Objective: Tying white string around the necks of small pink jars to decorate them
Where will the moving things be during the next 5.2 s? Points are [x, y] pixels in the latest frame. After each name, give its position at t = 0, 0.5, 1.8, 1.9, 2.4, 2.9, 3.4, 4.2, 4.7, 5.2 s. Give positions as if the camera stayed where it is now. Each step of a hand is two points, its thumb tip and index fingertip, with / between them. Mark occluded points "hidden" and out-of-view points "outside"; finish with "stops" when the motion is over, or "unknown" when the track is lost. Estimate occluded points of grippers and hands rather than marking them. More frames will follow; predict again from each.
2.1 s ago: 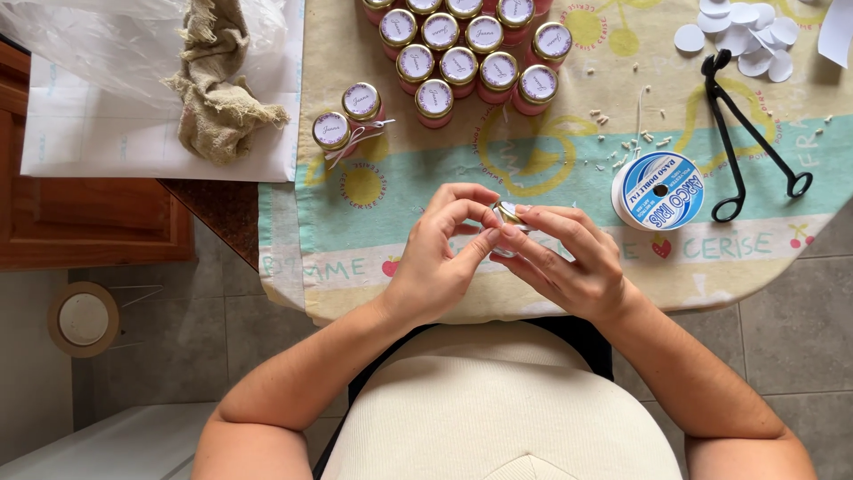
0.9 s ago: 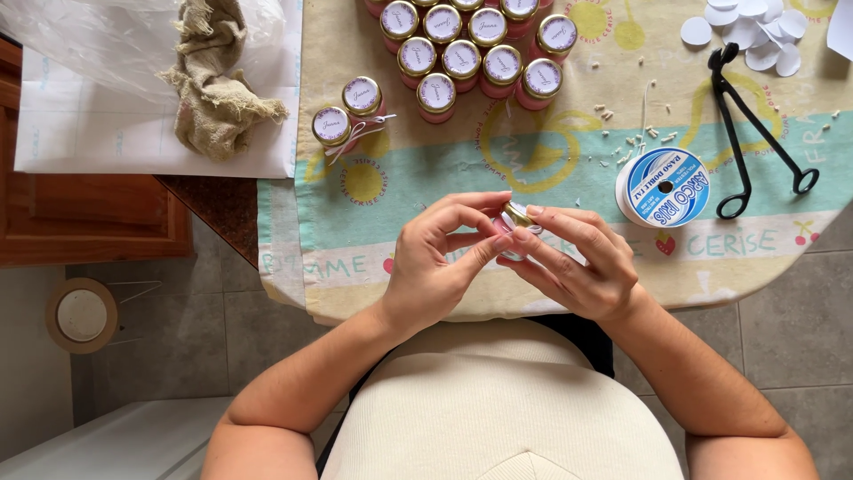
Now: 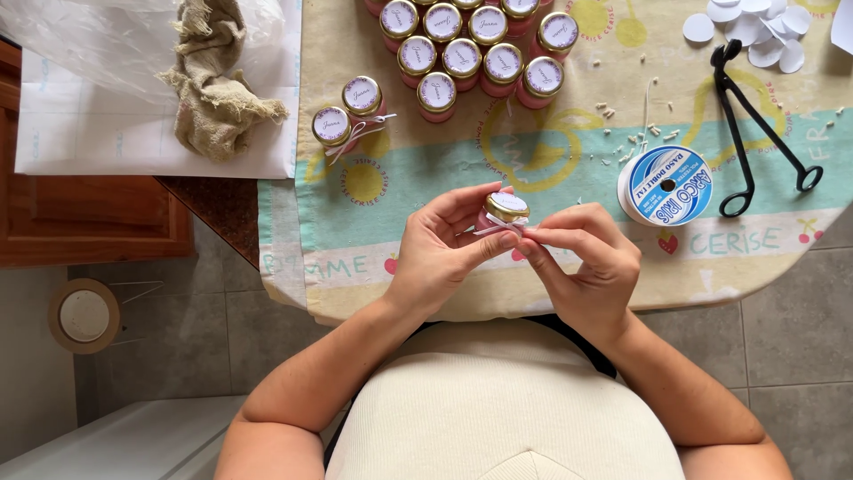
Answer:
small pink jar with gold lid: [503, 216] [505, 222] [508, 228] [510, 228] [514, 230] [512, 229] [511, 229] [499, 223] [498, 229] [502, 233]
left hand: [520, 242]/[500, 185] [522, 245]/[504, 191] [491, 219]/[491, 215] [497, 216]/[494, 216] [510, 220]/[499, 226] [512, 211]/[500, 214] [506, 209]/[509, 212] [500, 242]/[495, 192] [499, 249]/[492, 208] [498, 230]/[497, 220]
right hand: [520, 235]/[528, 232] [512, 244]/[524, 249] [550, 206]/[545, 212] [545, 202]/[545, 217] [524, 212]/[531, 215] [526, 213]/[533, 220] [527, 210]/[532, 220] [522, 248]/[537, 207] [508, 243]/[521, 197] [769, 211]/[828, 177]

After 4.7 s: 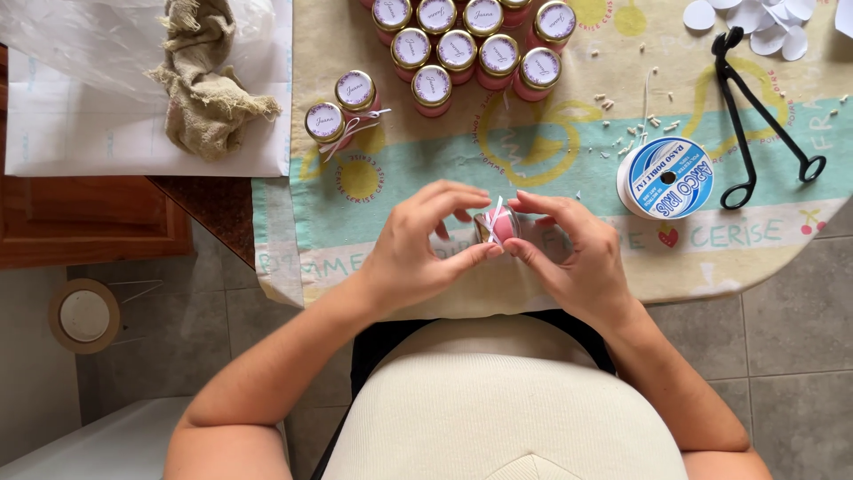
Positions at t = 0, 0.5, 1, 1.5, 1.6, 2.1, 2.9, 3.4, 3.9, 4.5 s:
black wick trimmer scissors: [758, 124] [758, 124] [747, 120] [743, 126] [728, 173] [586, 260] [571, 264] [750, 138] [732, 142] [635, 251]
left hand: [497, 247]/[490, 205] [497, 227]/[495, 217] [500, 218]/[500, 215] [500, 210]/[498, 217] [499, 207]/[496, 216] [490, 215]/[492, 227] [489, 218]/[493, 230] [492, 267]/[480, 185] [482, 250]/[487, 201] [496, 207]/[494, 216]
right hand: [507, 241]/[519, 194] [772, 204]/[832, 169] [752, 192]/[780, 152] [757, 188]/[776, 184] [766, 239]/[754, 225] [666, 311]/[635, 289] [636, 314]/[635, 302] [781, 207]/[789, 194] [758, 204]/[780, 171] [710, 306]/[656, 283]

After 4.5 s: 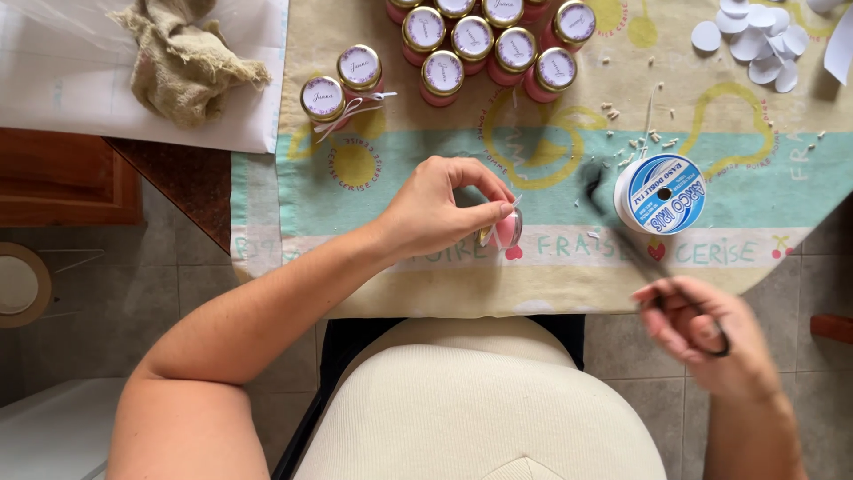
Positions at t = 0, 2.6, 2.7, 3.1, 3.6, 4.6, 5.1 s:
small pink jar with gold lid: [503, 228] [363, 128] [360, 107] [356, 68] [355, 59] stops
small pink jar with gold lid: [443, 77] [443, 77] [443, 77] [443, 77] [437, 76] [563, 217] [617, 225]
black wick trimmer scissors: [646, 264] [778, 158] stops
ribbon spool with blue label: [662, 193] [662, 193] [662, 193] [662, 193] [662, 193] [662, 193] [714, 184]
left hand: [508, 207]/[504, 216] [383, 150]/[375, 66] [376, 132]/[369, 50] [369, 96]/[372, 41] [451, 102]/[439, 50] [536, 242]/[525, 196] [573, 219]/[596, 162]

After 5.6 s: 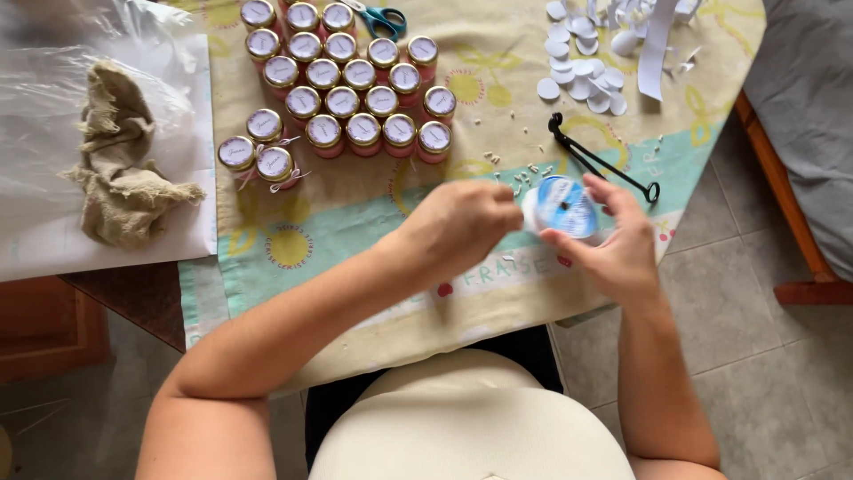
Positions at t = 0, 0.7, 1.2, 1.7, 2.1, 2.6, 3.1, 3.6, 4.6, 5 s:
black wick trimmer scissors: [600, 161] [600, 161] [600, 161] [600, 161] [600, 161] [600, 161] [600, 161] [600, 161] [604, 272] [540, 307]
ribbon spool with blue label: [562, 209] [522, 223] stops
length of white ribbon: hidden [553, 189] [608, 405] [466, 360] [436, 372] [536, 267] [433, 271] [442, 271] [441, 280] [445, 308]
left hand: [509, 216]/[503, 226] [498, 249]/[487, 254] [426, 268]/[450, 211] [494, 334]/[503, 320] [489, 337]/[500, 321] [473, 337]/[512, 330] [411, 242]/[426, 232] [451, 233]/[469, 229] [455, 259]/[471, 232] [463, 290]/[486, 235]
right hand: [546, 243]/[589, 176] [561, 162]/[550, 155] [643, 450]/[625, 428] [508, 356]/[496, 345] [531, 259]/[543, 236] [598, 204]/[591, 201] [498, 215]/[490, 217] [577, 225]/[582, 205] [636, 298]/[628, 284] [597, 346]/[565, 338]

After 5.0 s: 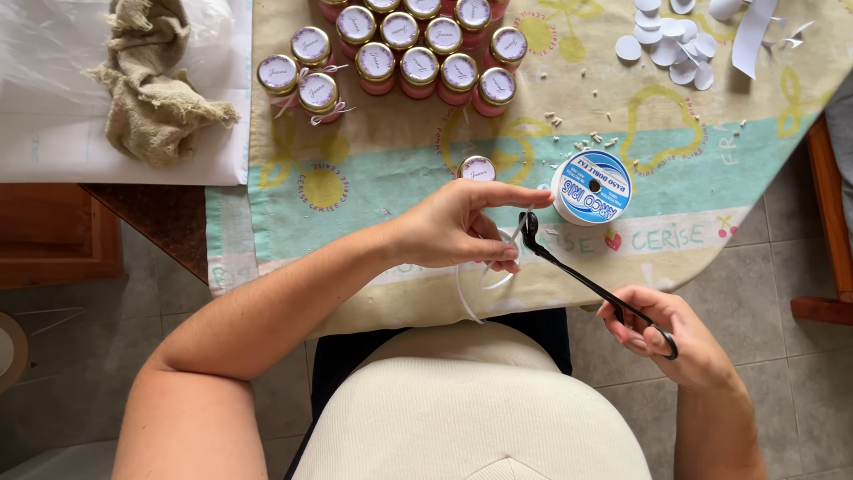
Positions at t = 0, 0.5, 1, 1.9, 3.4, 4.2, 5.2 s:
black wick trimmer scissors: [593, 284] [589, 279] [683, 194] [691, 149] stops
length of white ribbon: [493, 271] [492, 278] [493, 277] [507, 264] [488, 155] [503, 171] [496, 207]
left hand: [516, 255]/[551, 199] [516, 263]/[551, 193] [513, 254]/[543, 172] [525, 234]/[511, 219] [397, 141]/[392, 150] [378, 163]/[378, 172] [471, 257]/[473, 264]
right hand: [646, 332]/[604, 319] [641, 327]/[599, 317] [689, 253]/[696, 246] [649, 174]/[613, 151] [571, 176]/[566, 166] [541, 185]/[555, 193] [507, 241]/[502, 249]

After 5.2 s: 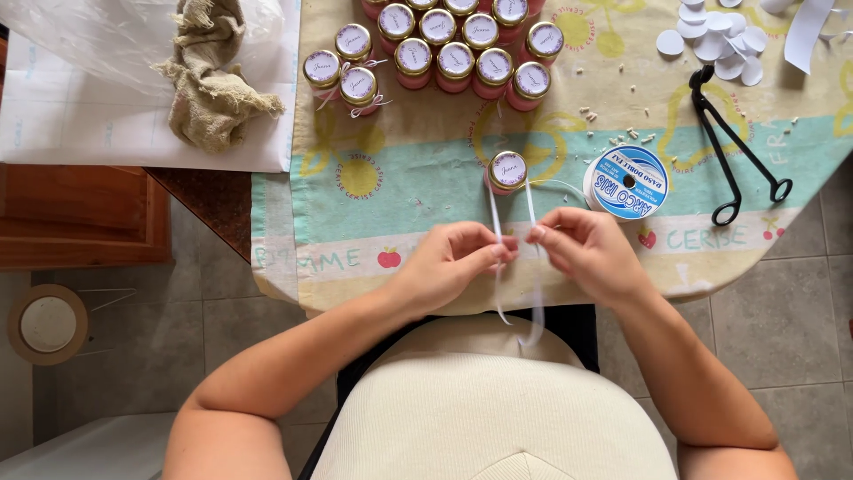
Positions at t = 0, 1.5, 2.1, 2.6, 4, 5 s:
length of white ribbon: [528, 200] [537, 189] [488, 217] [501, 228] [490, 209] [530, 252]
left hand: [501, 248]/[503, 254] [476, 184]/[466, 190] [485, 237]/[486, 238] [512, 245]/[514, 253] [504, 259]/[497, 264] [498, 227]/[534, 182]
right hand: [538, 235]/[532, 242] [551, 198]/[549, 195] [522, 234]/[528, 236] [511, 230]/[515, 247] [496, 228]/[491, 229] [511, 225]/[510, 226]

